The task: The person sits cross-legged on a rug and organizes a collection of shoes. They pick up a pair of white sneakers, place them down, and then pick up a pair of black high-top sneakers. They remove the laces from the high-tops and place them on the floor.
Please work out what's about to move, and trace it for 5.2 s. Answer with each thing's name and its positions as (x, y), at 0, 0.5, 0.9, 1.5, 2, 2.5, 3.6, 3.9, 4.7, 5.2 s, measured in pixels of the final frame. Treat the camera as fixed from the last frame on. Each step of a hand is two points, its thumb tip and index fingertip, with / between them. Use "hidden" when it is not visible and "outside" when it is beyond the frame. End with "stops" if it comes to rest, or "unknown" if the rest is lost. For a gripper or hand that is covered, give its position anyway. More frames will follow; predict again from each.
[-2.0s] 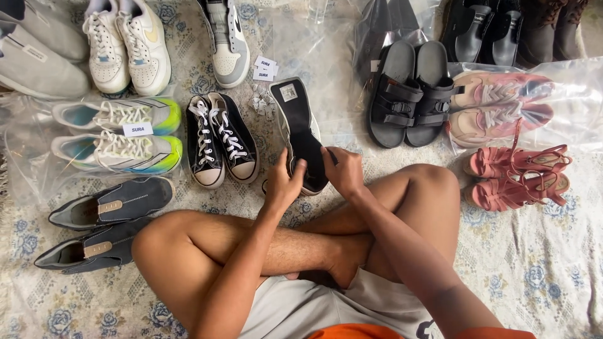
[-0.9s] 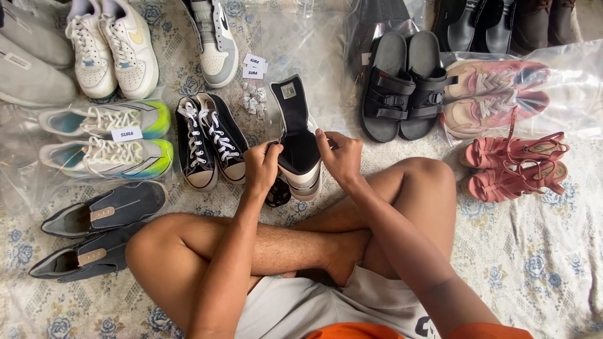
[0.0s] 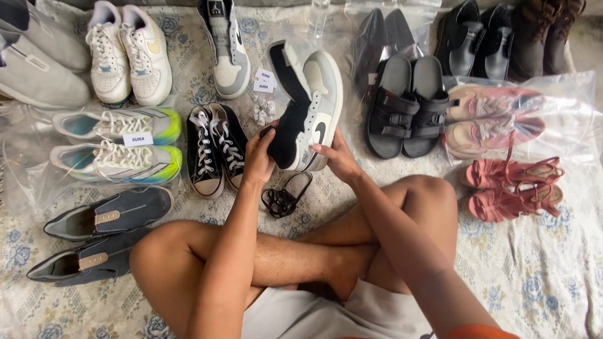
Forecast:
gray and white high-top sneaker: (309, 115) (288, 85) (264, 86) (312, 83) (332, 104) (317, 75) (264, 94) (315, 88) (319, 123) (313, 154)
left hand: (273, 132)/(277, 122) (254, 125)/(270, 123) (252, 136)/(269, 132) (266, 113)/(264, 100) (340, 149)/(312, 111) (305, 139)/(296, 123) (262, 134)/(270, 137) (258, 127)/(271, 125) (288, 122)/(292, 107) (256, 119)/(261, 119)
right hand: (310, 147)/(319, 121) (277, 134)/(310, 90) (263, 134)/(274, 86) (291, 121)/(319, 94) (350, 131)/(320, 125) (310, 133)/(340, 80) (271, 138)/(281, 99) (300, 127)/(321, 99) (351, 123)/(324, 127) (341, 142)/(333, 147)

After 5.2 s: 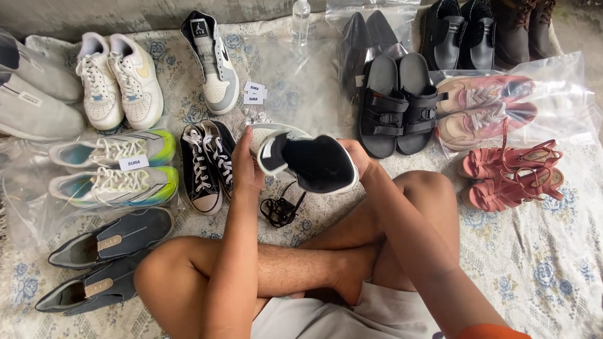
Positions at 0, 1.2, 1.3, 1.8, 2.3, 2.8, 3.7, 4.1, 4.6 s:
gray and white high-top sneaker: (306, 160) (289, 143) (289, 143) (292, 152) (293, 147) (282, 141) (292, 138) (290, 138) (295, 141)
left hand: (245, 131)/(251, 131) (260, 129)/(237, 118) (241, 125)/(232, 121) (231, 127)/(233, 132) (231, 136)/(233, 130) (212, 132)/(222, 119) (263, 129)/(237, 101) (223, 121)/(225, 130) (249, 136)/(228, 121)
right hand: (332, 145)/(326, 151) (335, 138)/(322, 130) (340, 139)/(334, 124) (325, 148)/(341, 117) (320, 172)/(350, 117) (315, 170)/(344, 133) (312, 166)/(341, 127) (315, 162)/(334, 147) (337, 154)/(330, 145)

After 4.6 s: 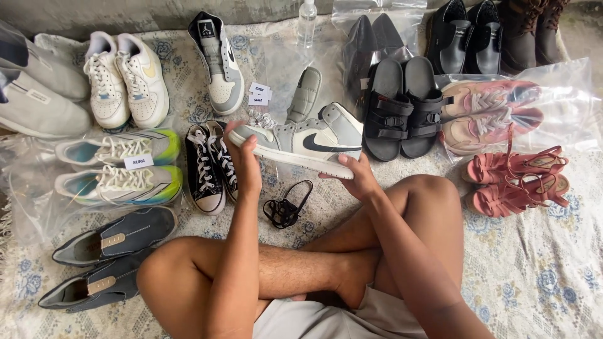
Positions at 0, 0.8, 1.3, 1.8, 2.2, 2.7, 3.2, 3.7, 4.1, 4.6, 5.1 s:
gray and white high-top sneaker: (300, 141) (302, 149) (301, 137) (307, 131) (311, 134) (315, 144) (316, 143) (312, 138) (312, 135) (311, 127) (311, 122)
left hand: (254, 136)/(234, 120) (236, 128)/(243, 119) (283, 137)/(240, 111) (323, 162)/(284, 126) (301, 163)/(296, 133) (305, 144)/(312, 148) (315, 135)/(306, 135) (299, 146)/(300, 147) (295, 145)/(298, 146) (309, 133)/(304, 138) (291, 152)/(298, 154)
right hand: (341, 155)/(335, 146) (321, 193)/(334, 142) (319, 177)/(333, 147) (313, 179)/(349, 146) (323, 155)/(334, 140) (335, 144)/(330, 160) (336, 146)/(332, 165) (335, 127)/(334, 150) (329, 122)/(333, 145) (334, 125)/(328, 147) (324, 130)/(328, 130)

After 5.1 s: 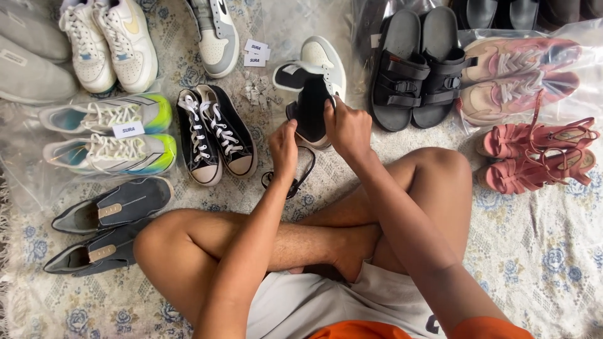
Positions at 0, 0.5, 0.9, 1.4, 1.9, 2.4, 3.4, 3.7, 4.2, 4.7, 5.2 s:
gray and white high-top sneaker: (316, 92) (309, 85) (314, 99) (313, 104) (315, 108) (315, 108) (313, 109) (313, 119) (298, 152) (310, 114) (310, 121)
black shoelaces: (295, 177) (295, 177) (295, 177) (287, 182) (289, 185) (284, 192) (282, 172) (264, 180) stops
left hand: (292, 127)/(300, 129) (309, 123)/(299, 110) (311, 123)/(300, 108) (287, 162)/(279, 150) (285, 162)/(280, 171) (288, 189)/(285, 185) (293, 164)/(283, 154) (287, 150)/(271, 135) (326, 169)/(311, 132) (334, 149)/(315, 134) (327, 136)/(313, 140)
right hand: (329, 103)/(333, 103) (330, 105)/(329, 101) (331, 107)/(330, 114) (334, 109)/(332, 120) (326, 145)/(332, 153) (296, 182)/(300, 180) (317, 142)/(330, 133) (337, 146)/(353, 137) (332, 168)/(344, 155) (333, 150)/(340, 140) (344, 126)/(328, 101)

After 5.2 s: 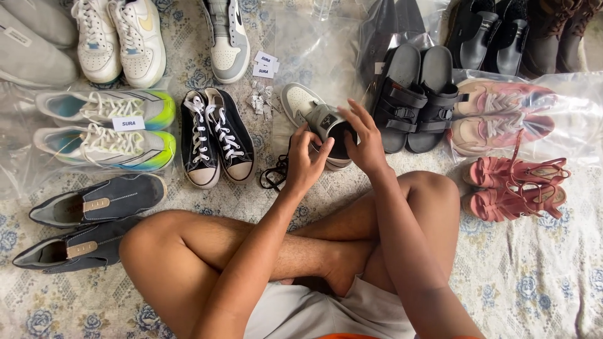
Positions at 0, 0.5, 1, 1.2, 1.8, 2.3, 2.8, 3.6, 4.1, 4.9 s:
left hand: (334, 140)/(318, 143) (313, 151)/(311, 141) (315, 151)/(311, 129) (312, 153)/(307, 130) (322, 147)/(323, 126) (319, 144)/(320, 130) (320, 148)/(306, 126) (304, 144)/(302, 128) (311, 143)/(312, 118) (318, 127)/(310, 118)
right hand: (349, 132)/(338, 107) (343, 126)/(333, 130) (327, 142)/(315, 132) (333, 132)/(323, 122) (331, 140)/(323, 124) (338, 144)/(333, 114) (314, 149)/(305, 122) (302, 137)/(316, 140) (332, 131)/(335, 110) (342, 121)/(338, 114)

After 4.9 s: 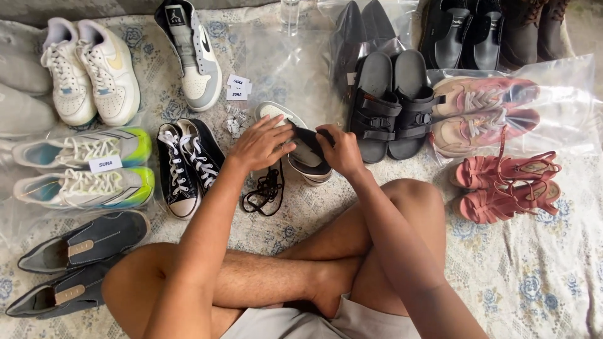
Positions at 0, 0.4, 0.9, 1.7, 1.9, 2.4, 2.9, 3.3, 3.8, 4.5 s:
gray and white high-top sneaker: (297, 143) (296, 141) (301, 148) (300, 153) (303, 136) (329, 131) (313, 142) (303, 138) (292, 136) (280, 137)
black shoelaces: (265, 192) (265, 192) (265, 192) (265, 192) (265, 192) (280, 180) (299, 212) (297, 223) (290, 211) (282, 185)
left hand: (297, 145)/(291, 134) (301, 135)/(292, 132) (281, 171)/(281, 112) (283, 181)/(274, 147) (302, 171)/(279, 143) (284, 181)/(276, 151) (290, 217)/(291, 212) (287, 234)/(295, 227) (290, 224)/(293, 213) (282, 181)/(279, 175)
right hand: (320, 136)/(316, 129) (320, 135)/(317, 127) (324, 139)/(321, 132) (368, 104)/(373, 90) (308, 145)/(341, 126) (304, 143)/(334, 125) (296, 150)/(323, 128) (287, 150)/(321, 119) (276, 154)/(308, 128) (279, 178)/(276, 158)

